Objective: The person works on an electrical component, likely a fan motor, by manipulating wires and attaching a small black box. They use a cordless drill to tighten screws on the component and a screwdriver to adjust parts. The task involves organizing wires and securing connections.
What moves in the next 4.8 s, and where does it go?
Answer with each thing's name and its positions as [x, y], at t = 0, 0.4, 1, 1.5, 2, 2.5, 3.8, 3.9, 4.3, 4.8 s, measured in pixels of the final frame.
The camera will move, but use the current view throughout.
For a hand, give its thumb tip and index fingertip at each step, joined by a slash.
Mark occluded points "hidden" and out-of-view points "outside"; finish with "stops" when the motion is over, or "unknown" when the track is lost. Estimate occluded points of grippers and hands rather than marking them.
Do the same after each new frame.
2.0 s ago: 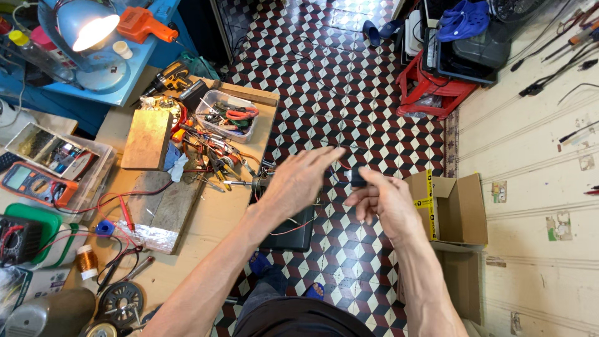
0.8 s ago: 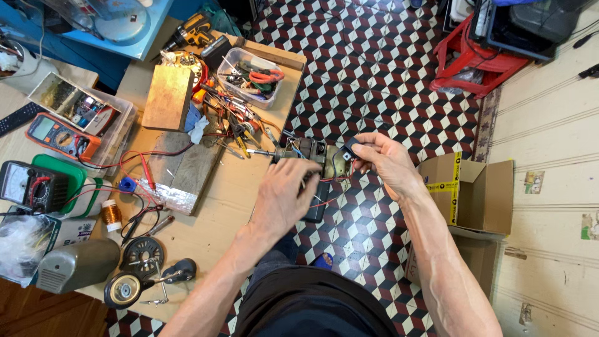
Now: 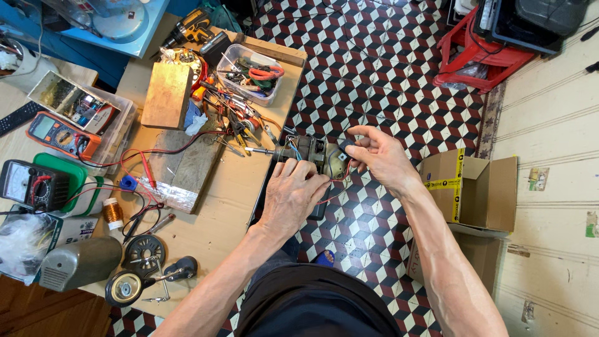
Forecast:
small black box capacitor: [346, 145] [361, 147] [360, 159] [343, 164] [336, 154] [339, 160] [334, 157] [335, 155] [323, 154] [313, 154]
left hand: [326, 188]/[324, 180] [328, 169]/[323, 163] [322, 176]/[329, 166] [326, 191]/[326, 176] [322, 189]/[312, 186] [301, 152]/[304, 133] [328, 178]/[334, 182] [329, 178]/[336, 181] [323, 175]/[332, 174] [329, 179]/[322, 174]
right hand: [349, 149]/[347, 135] [371, 146]/[357, 148] [365, 139]/[358, 151] [349, 155]/[342, 141] [341, 151]/[345, 153] [342, 156]/[344, 154] [339, 151]/[343, 150] [338, 151]/[343, 150] [327, 149]/[332, 149] [315, 146]/[323, 144]

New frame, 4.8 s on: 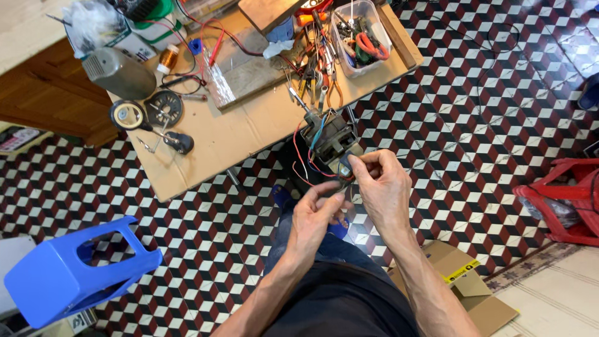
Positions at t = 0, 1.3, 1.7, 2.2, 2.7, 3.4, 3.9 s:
fan motor with wires on black stand: [329, 137] [329, 137] [329, 137] [336, 140] [355, 146] [351, 150] [349, 151]
left hand: [340, 196]/[340, 186] [340, 175]/[334, 171] [344, 174]/[339, 176] [342, 172]/[341, 175] [338, 174]/[339, 177] [335, 173]/[335, 178] [330, 170]/[332, 174]
right hand: [353, 159]/[362, 163] [353, 162]/[358, 157] [353, 161]/[357, 158] [388, 161]/[379, 161] [377, 180]/[372, 175] [379, 183]/[375, 169] [366, 192]/[372, 162]

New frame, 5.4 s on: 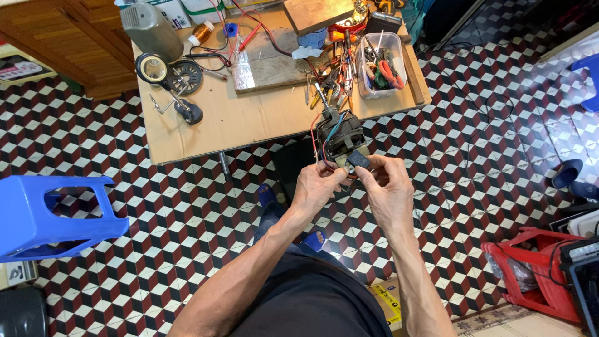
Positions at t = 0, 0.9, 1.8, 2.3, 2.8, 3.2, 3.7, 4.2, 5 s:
left hand: [345, 169]/[344, 174] [335, 159]/[337, 176] [331, 175]/[337, 180] [329, 170]/[332, 172] [329, 164]/[329, 163] [328, 169]/[332, 171] [322, 167]/[324, 168] [331, 178]/[326, 158] [343, 170]/[339, 157]
right hand: [358, 172]/[366, 161] [358, 168]/[357, 149] [360, 170]/[358, 152] [359, 170]/[356, 153] [360, 169]/[356, 153] [358, 167]/[355, 152] [359, 168]/[356, 152] [361, 173]/[359, 145] [366, 179]/[365, 166]

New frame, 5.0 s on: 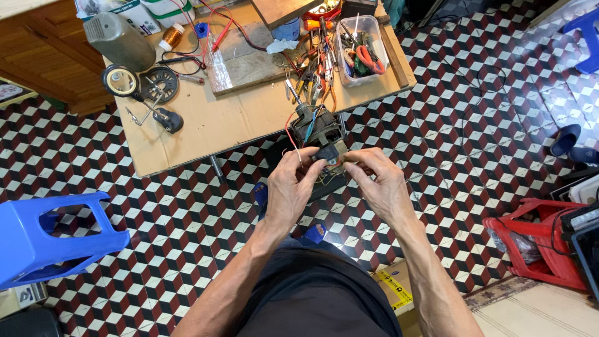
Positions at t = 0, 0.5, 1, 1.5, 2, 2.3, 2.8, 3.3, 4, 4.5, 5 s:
small black box capacitor: [327, 154] [325, 155] [324, 147] [324, 152] [336, 162] [347, 168] [339, 167] [310, 148] [322, 131] [323, 95] [305, 121]
fan motor with wires on black stand: [316, 128] [316, 128] [316, 128] [312, 126] [328, 140] [337, 146] [326, 142] [302, 123] [300, 120] [299, 113] [288, 143]
left hand: [322, 163]/[317, 151] [322, 162]/[313, 153] [322, 153]/[314, 144] [279, 161]/[284, 153] [296, 169]/[297, 141] [335, 164]/[329, 130] [275, 151]/[275, 145] [294, 171]/[277, 170] [316, 136]/[307, 135] [319, 106]/[312, 115] [299, 159]/[291, 169]
right hand: [347, 170]/[344, 156] [343, 165]/[342, 157] [339, 152]/[342, 144] [337, 145]/[344, 139] [345, 157]/[353, 149] [359, 165]/[366, 154] [352, 163]/[356, 159] [318, 140]/[325, 142] [322, 121]/[328, 119] [310, 88]/[307, 89] [326, 3]/[324, 7]

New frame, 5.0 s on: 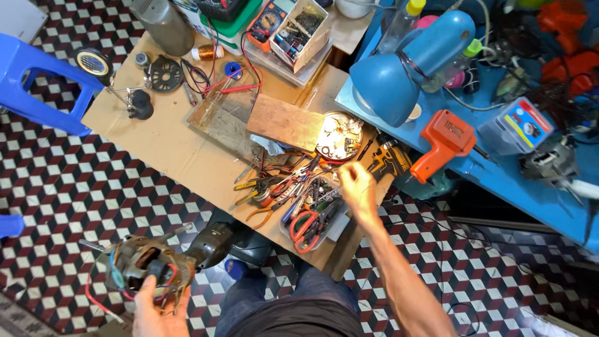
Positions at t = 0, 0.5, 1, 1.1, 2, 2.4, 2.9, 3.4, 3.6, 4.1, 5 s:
small metal screw: hidden hidden hidden hidden hidden hidden [341, 161] [338, 165] [330, 168] [321, 193] hidden
left hand: [149, 280]/[152, 270] [129, 291]/[53, 310] [279, 231]/[278, 215] [291, 227]/[291, 211] [319, 184]/[313, 174] [321, 183]/[317, 175] [339, 164]/[338, 156] [336, 165]/[335, 162] [329, 173]/[326, 171] [320, 197]/[318, 198] [311, 200]/[313, 202]
right hand: [339, 169]/[338, 168] [341, 133]/[340, 134] [350, 140]/[351, 139] [353, 145]/[354, 144] [337, 165]/[338, 160] [340, 159]/[342, 159] [347, 163]/[343, 164] [348, 168]/[343, 169] [359, 155]/[359, 153] [359, 146]/[358, 140] [350, 141]/[355, 135]

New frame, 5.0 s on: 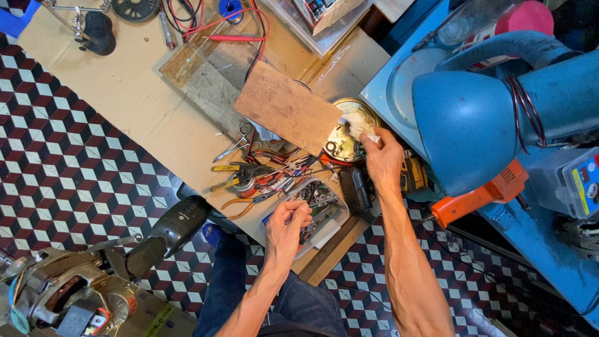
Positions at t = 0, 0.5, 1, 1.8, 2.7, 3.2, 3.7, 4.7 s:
crumpled whitish scrap: [361, 128] [341, 110] stops
right hand: [366, 137]/[373, 128] [370, 150]/[364, 138] [371, 152]/[366, 142] [347, 158]/[349, 155] [346, 156]/[350, 157] [355, 153]/[356, 155] [349, 157]/[351, 158] [352, 153]/[351, 159]

